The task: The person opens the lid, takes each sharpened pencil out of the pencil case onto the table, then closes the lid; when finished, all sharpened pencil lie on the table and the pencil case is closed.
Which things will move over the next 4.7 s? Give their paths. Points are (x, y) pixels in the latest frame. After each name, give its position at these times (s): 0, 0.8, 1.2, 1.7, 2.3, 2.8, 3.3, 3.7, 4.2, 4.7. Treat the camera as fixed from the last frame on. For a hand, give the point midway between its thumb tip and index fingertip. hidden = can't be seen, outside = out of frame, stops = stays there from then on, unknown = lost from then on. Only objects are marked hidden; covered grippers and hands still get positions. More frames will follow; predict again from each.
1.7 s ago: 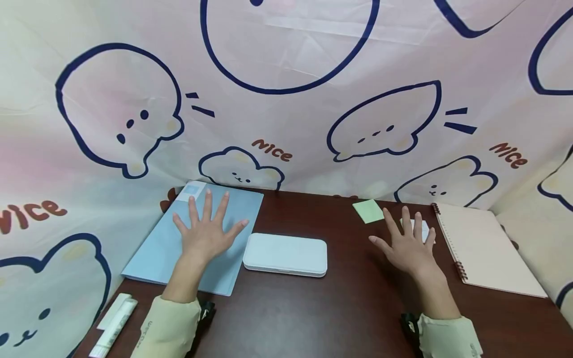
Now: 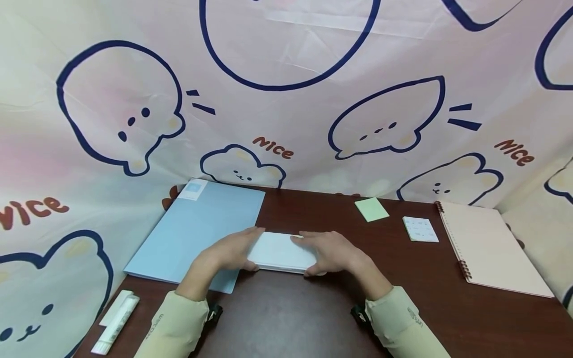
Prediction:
white pencil case: (284, 253) (285, 252) (284, 252) (288, 245) (289, 239) stops
right hand: (291, 255) (292, 253) (293, 248) (300, 224) (312, 220) (316, 211) (309, 211) (305, 216) (302, 225) (308, 218)

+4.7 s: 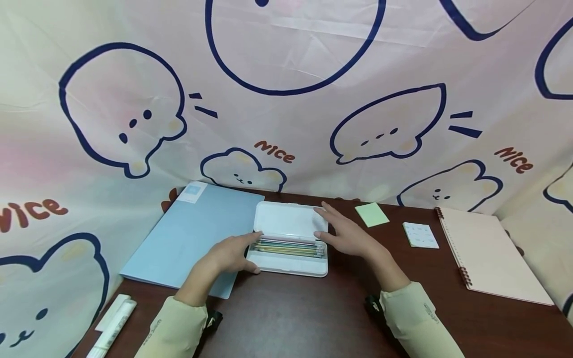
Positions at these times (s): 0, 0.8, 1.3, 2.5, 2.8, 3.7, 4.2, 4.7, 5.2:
yellow pencil: hidden hidden hidden (293, 241) (330, 241) (373, 246) stops
right hand: (309, 222) (310, 251) (304, 253) (316, 245) (344, 243) (386, 249) stops

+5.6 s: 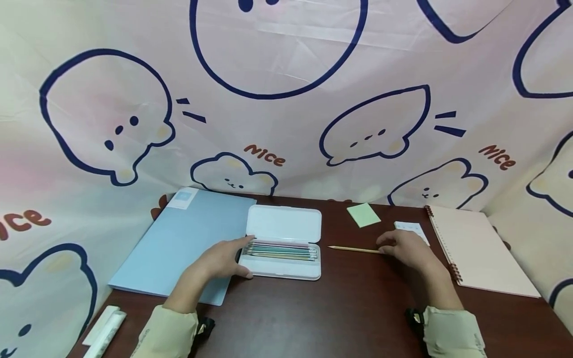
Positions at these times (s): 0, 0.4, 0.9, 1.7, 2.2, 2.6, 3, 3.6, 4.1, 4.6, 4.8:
teal pencil: hidden hidden hidden hidden hidden hidden hidden hidden (285, 249) (322, 244) (345, 240)
right hand: (371, 247) (334, 241) (293, 256) (289, 258) (293, 254) (295, 251) (297, 253) (296, 254) (297, 254) (331, 249) (353, 246)

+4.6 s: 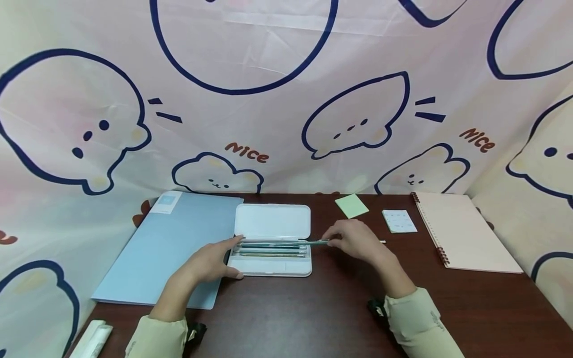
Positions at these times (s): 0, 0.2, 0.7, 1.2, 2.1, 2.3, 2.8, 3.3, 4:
teal pencil: (301, 242) (324, 236) (350, 240) (349, 240) (348, 242) (354, 241) stops
right hand: (320, 243) (342, 239) (368, 239) (367, 241) (366, 242) (361, 240) (321, 238) (293, 243) (293, 247)

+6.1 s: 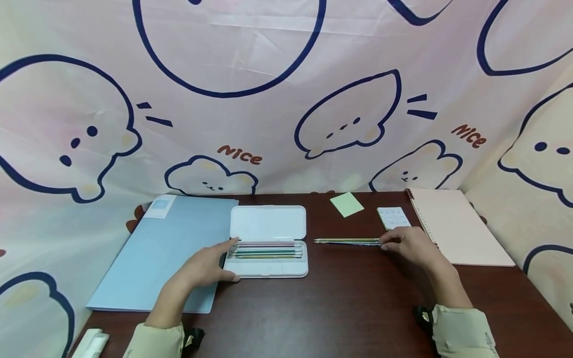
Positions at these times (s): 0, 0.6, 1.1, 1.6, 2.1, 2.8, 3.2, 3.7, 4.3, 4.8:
yellow pencil: (267, 257) (267, 257) (267, 257) (267, 257) (267, 257) (267, 257) (264, 257) (265, 256) (288, 244) (336, 236)
right hand: (376, 246) (374, 246) (371, 246) (365, 242) (333, 237) (281, 256) (279, 257) (284, 254) (312, 243) (355, 238)

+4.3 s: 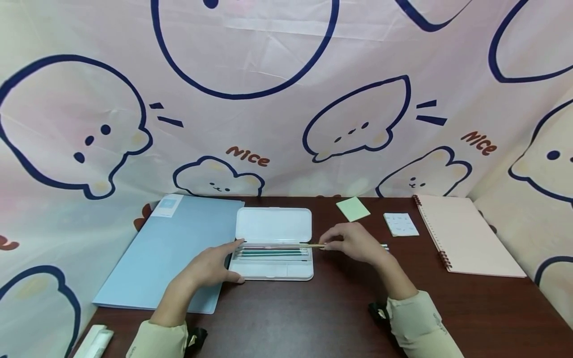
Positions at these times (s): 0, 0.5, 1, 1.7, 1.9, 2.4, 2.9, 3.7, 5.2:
yellow pencil: (295, 246) (343, 240) (352, 250) (351, 253) stops
teal pencil: (271, 255) (271, 255) (271, 255) (271, 255) (271, 255) (271, 255) (271, 255) (271, 256) (300, 242)
right hand: (318, 246) (361, 242) (374, 251) (371, 253) (371, 252) (373, 251) (348, 242) (293, 257) (325, 244)

